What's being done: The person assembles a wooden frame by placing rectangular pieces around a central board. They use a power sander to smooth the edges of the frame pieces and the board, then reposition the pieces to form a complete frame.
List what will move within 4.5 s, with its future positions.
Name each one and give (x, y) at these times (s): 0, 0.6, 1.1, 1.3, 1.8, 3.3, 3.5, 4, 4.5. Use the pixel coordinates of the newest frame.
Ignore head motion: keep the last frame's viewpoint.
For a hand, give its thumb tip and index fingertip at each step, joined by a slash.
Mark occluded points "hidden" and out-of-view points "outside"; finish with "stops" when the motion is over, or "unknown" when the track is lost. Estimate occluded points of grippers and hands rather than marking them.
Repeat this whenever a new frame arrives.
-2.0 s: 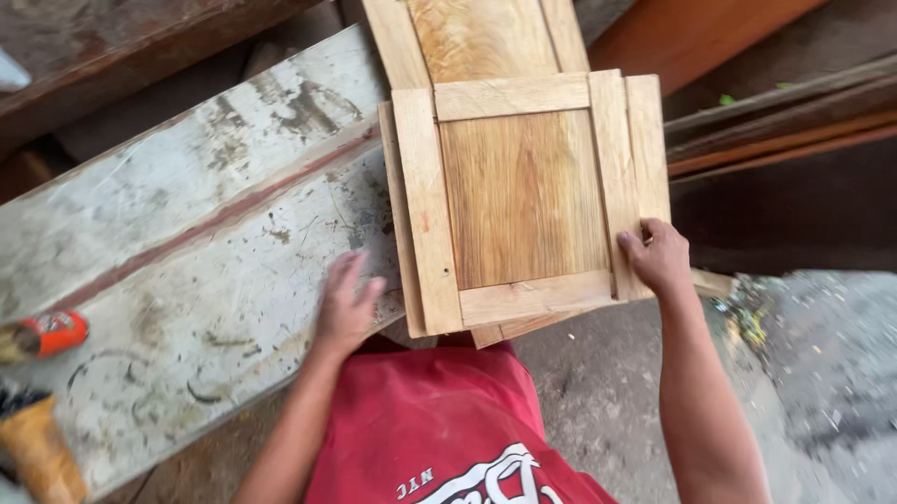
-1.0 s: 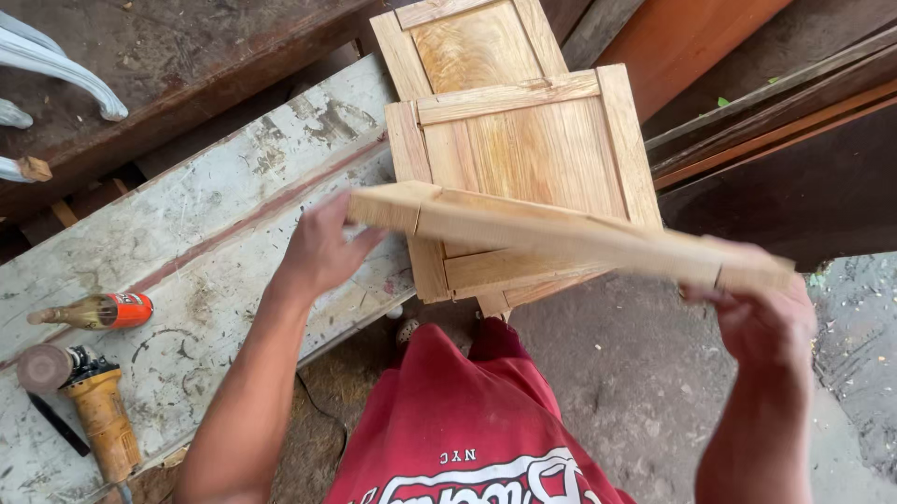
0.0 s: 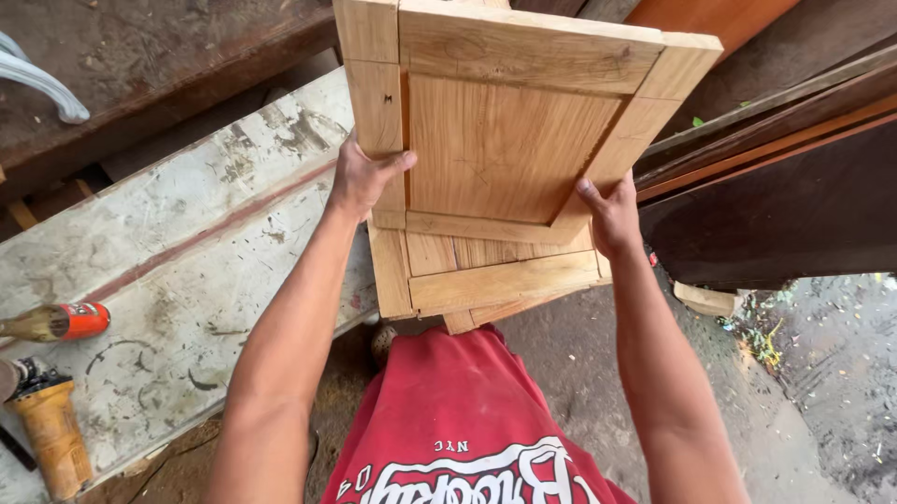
wooden panel board with attached frame pieces: (510, 151) (521, 163) (480, 151) (436, 176) (346, 328) (350, 276) (351, 272) (359, 287) (359, 275)
long grooved wooden frame piece: (377, 109) (389, 129) (361, 156) (320, 215) (279, 385) (307, 314) (305, 310) (311, 322) (308, 310)
short wooden frame piece with tenons: (530, 49) (554, 68) (467, 14) (384, 51) (288, 260) (319, 213) (320, 209) (329, 221) (328, 208)
left hand: (415, 170)/(395, 130) (419, 184)/(395, 141) (392, 192)/(361, 150) (354, 234)/(325, 209) (300, 392)/(296, 378) (285, 278)/(252, 230) (282, 279)/(258, 232) (300, 296)/(262, 293) (315, 295)/(267, 294)
right hand: (579, 188)/(601, 156) (594, 188)/(614, 164) (566, 157)/(582, 142) (515, 149)/(528, 139) (409, 293)/(419, 278) (406, 369)/(377, 329) (403, 367)/(375, 329) (407, 276)/(429, 239) (415, 269)/(437, 239)

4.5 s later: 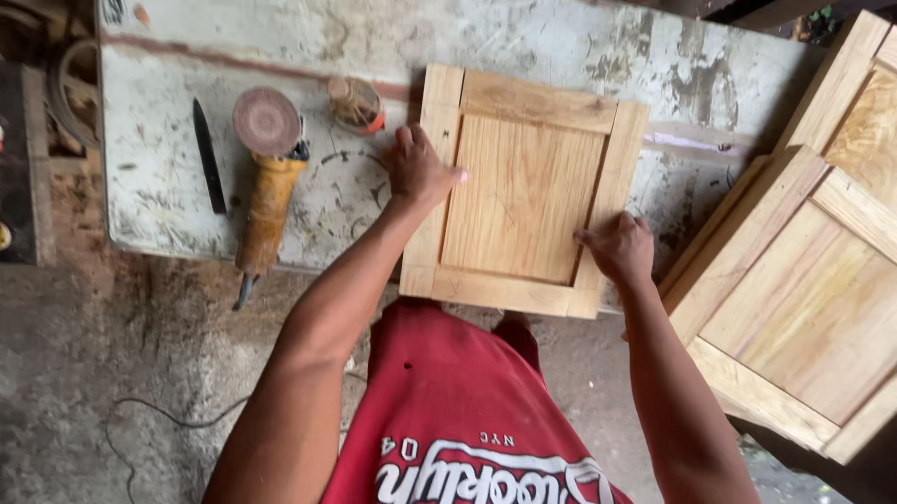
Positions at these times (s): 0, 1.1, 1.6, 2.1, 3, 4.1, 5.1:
wooden panel board with attached frame pieces: (523, 199) (516, 192) (525, 184) stops
long grooved wooden frame piece: (430, 181) (432, 182) (438, 173) (432, 175) (421, 164) (399, 156) (528, 180)
left hand: (465, 180)/(412, 132) (459, 172)/(406, 119) (444, 240)/(405, 180) (436, 246)/(399, 191) (415, 239)/(387, 177) (386, 230)/(372, 176) (475, 279)/(489, 206)

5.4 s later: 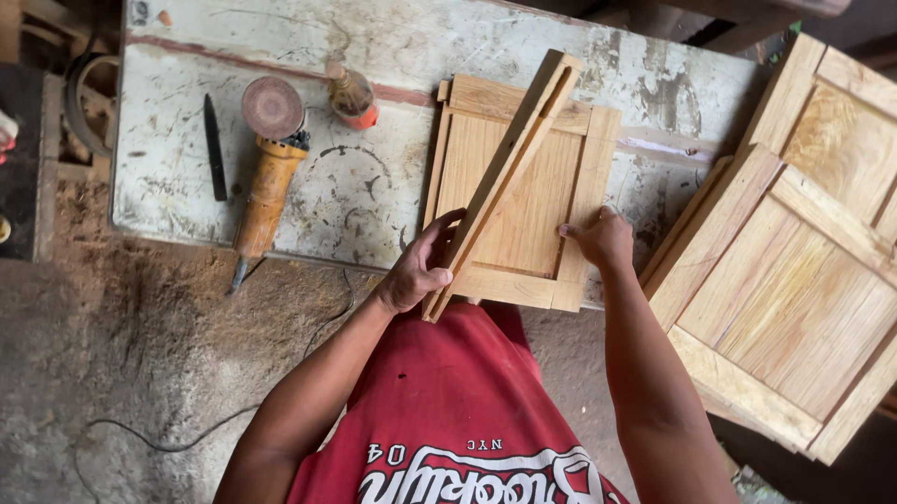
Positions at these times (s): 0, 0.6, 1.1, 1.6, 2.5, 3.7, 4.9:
wooden panel board with attached frame pieces: (513, 197) (489, 180) (489, 180) (508, 188) (495, 211) (493, 204) (507, 181)
long grooved wooden frame piece: (502, 182) (553, 188) (672, 104) (685, 117) stops
short wooden frame piece with tenons: (513, 104) (513, 104) (513, 104) (513, 104) (524, 101) (517, 88) (506, 223)
left hand: (448, 275)/(463, 210) (542, 271)/(511, 216) (424, 273)/(401, 258) (458, 205)/(453, 167) (439, 81)/(457, 70) (479, 75)/(497, 56) (492, 268)/(474, 234)
right hand: (557, 231)/(594, 225) (529, 234)/(533, 229) (643, 158)/(658, 148) (567, 189)/(608, 153) (549, 227)/(595, 167) (547, 227)/(596, 168) (573, 200)/(609, 159)

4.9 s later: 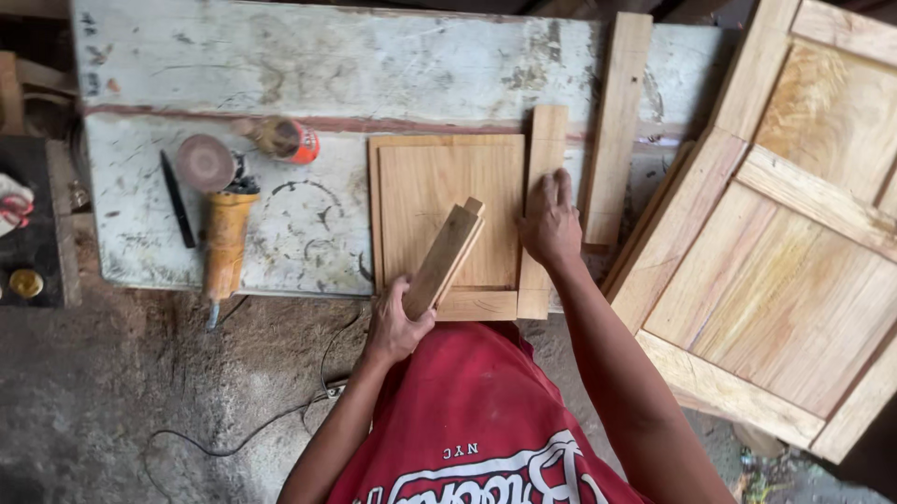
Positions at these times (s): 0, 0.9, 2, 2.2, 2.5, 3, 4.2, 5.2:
wooden panel board with attached frame pieces: (448, 210) (333, 252) stops
short wooden frame piece with tenons: (442, 262) (244, 356) (224, 279) (287, 267) (294, 264) (294, 264) (243, 270) (296, 300)
yellow angle grinder with sanding disc: (226, 221) (226, 221) (197, 439) (283, 486) (394, 500) (381, 437) (371, 438) outside
left hand: (433, 310)/(410, 278) (270, 406)/(214, 391) (196, 314)/(199, 276) (254, 290)/(262, 257) (279, 342)/(277, 316) (337, 483)/(356, 496) (192, 326)/(167, 279) (262, 335)/(245, 325)
right hand: (518, 222)/(551, 174) (248, 346)/(260, 317) (156, 488)/(189, 392) outside/(284, 464) outside/(383, 450) (350, 457)/(367, 418) (330, 464)/(360, 415) outside

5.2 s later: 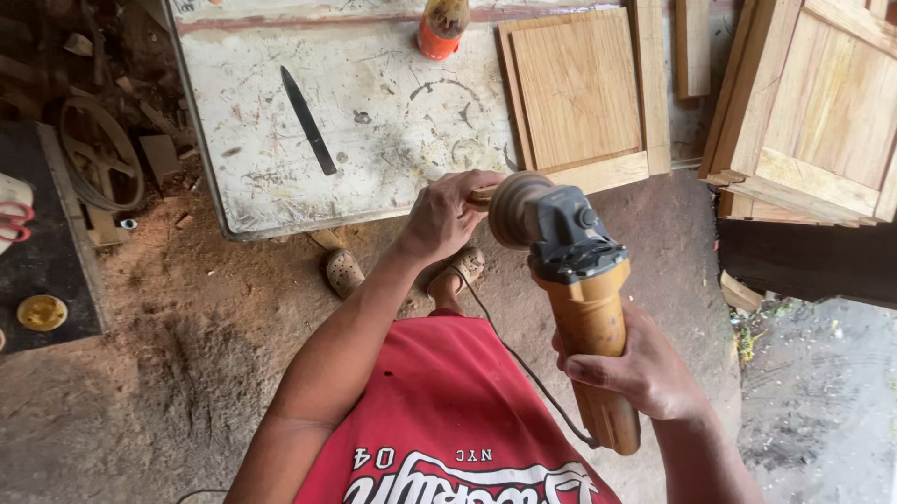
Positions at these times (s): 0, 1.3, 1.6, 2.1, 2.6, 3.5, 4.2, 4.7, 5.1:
short wooden frame piece with tenons: (481, 197) (479, 203) (492, 194) (482, 194) (479, 198) (474, 193) (382, 152) (434, 142) (434, 142)
yellow angle grinder with sanding disc: (583, 301) (575, 302) (618, 309) (578, 293) (576, 295) (568, 295) (603, 309) (542, 226) (490, 219)
left hand: (491, 206)/(500, 182) (490, 208)/(497, 187) (490, 202)/(494, 182) (488, 205)/(495, 182) (490, 201)/(494, 178) (484, 199)/(494, 179) (368, 125)/(351, 117) (533, 349)/(533, 347) (470, 305)/(439, 275)
right hand: (566, 368)/(564, 333) (554, 358)/(556, 323) (595, 370)/(581, 341) (555, 352)/(556, 316) (554, 349)/(554, 316) (552, 349)/(549, 313) (590, 357)/(574, 324) (528, 261)/(516, 249) (481, 249)/(464, 235)

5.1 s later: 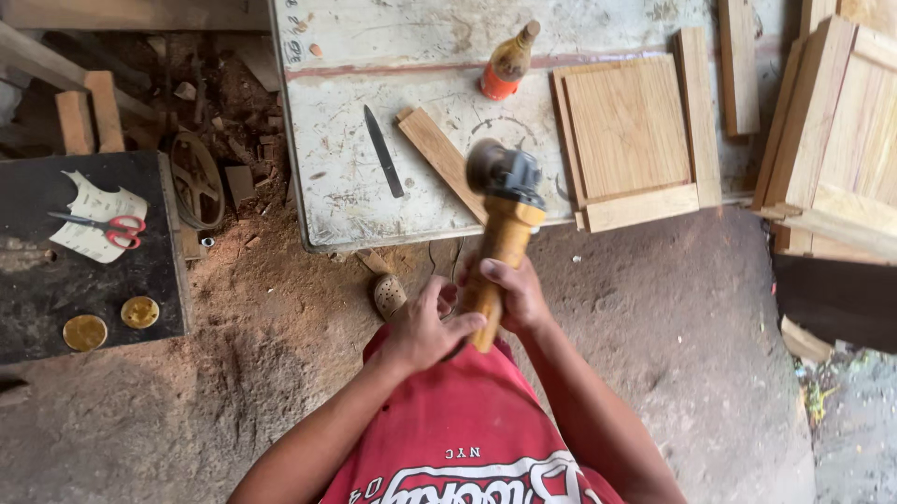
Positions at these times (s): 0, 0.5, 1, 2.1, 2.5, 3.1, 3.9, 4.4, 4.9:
wooden panel board with attached frame pieces: (626, 129) (626, 129) (626, 129) (626, 129) (626, 129) (677, 86) (667, 94) (692, 53) (686, 58)
long grooved wooden frame piece: (739, 59) (739, 59) (739, 59) (724, 89) (695, 88) (710, 92) stops
short wooden frame piece with tenons: (446, 165) (446, 165) (446, 165) (446, 165) (428, 162) (610, 114) (618, 74) (599, 55) (611, 73)
yellow angle grinder with sanding disc: (505, 241) (441, 228) (333, 183) (298, 203) stops
left hand: (481, 323)/(454, 293) (436, 307)/(449, 265) (359, 245)/(332, 230) (372, 252)/(340, 216) (394, 232)/(420, 202) (583, 152)/(541, 137) (580, 119)/(548, 113) (594, 114)/(585, 77) (610, 128)/(594, 108)
right hand: (488, 270)/(476, 256) (435, 266)/(411, 233) (503, 276)/(508, 259) (691, 151)/(718, 142) (687, 137)/(720, 116) (641, 148)/(674, 131) (650, 159)/(669, 142) (658, 96)/(645, 86) (648, 100)/(641, 92)

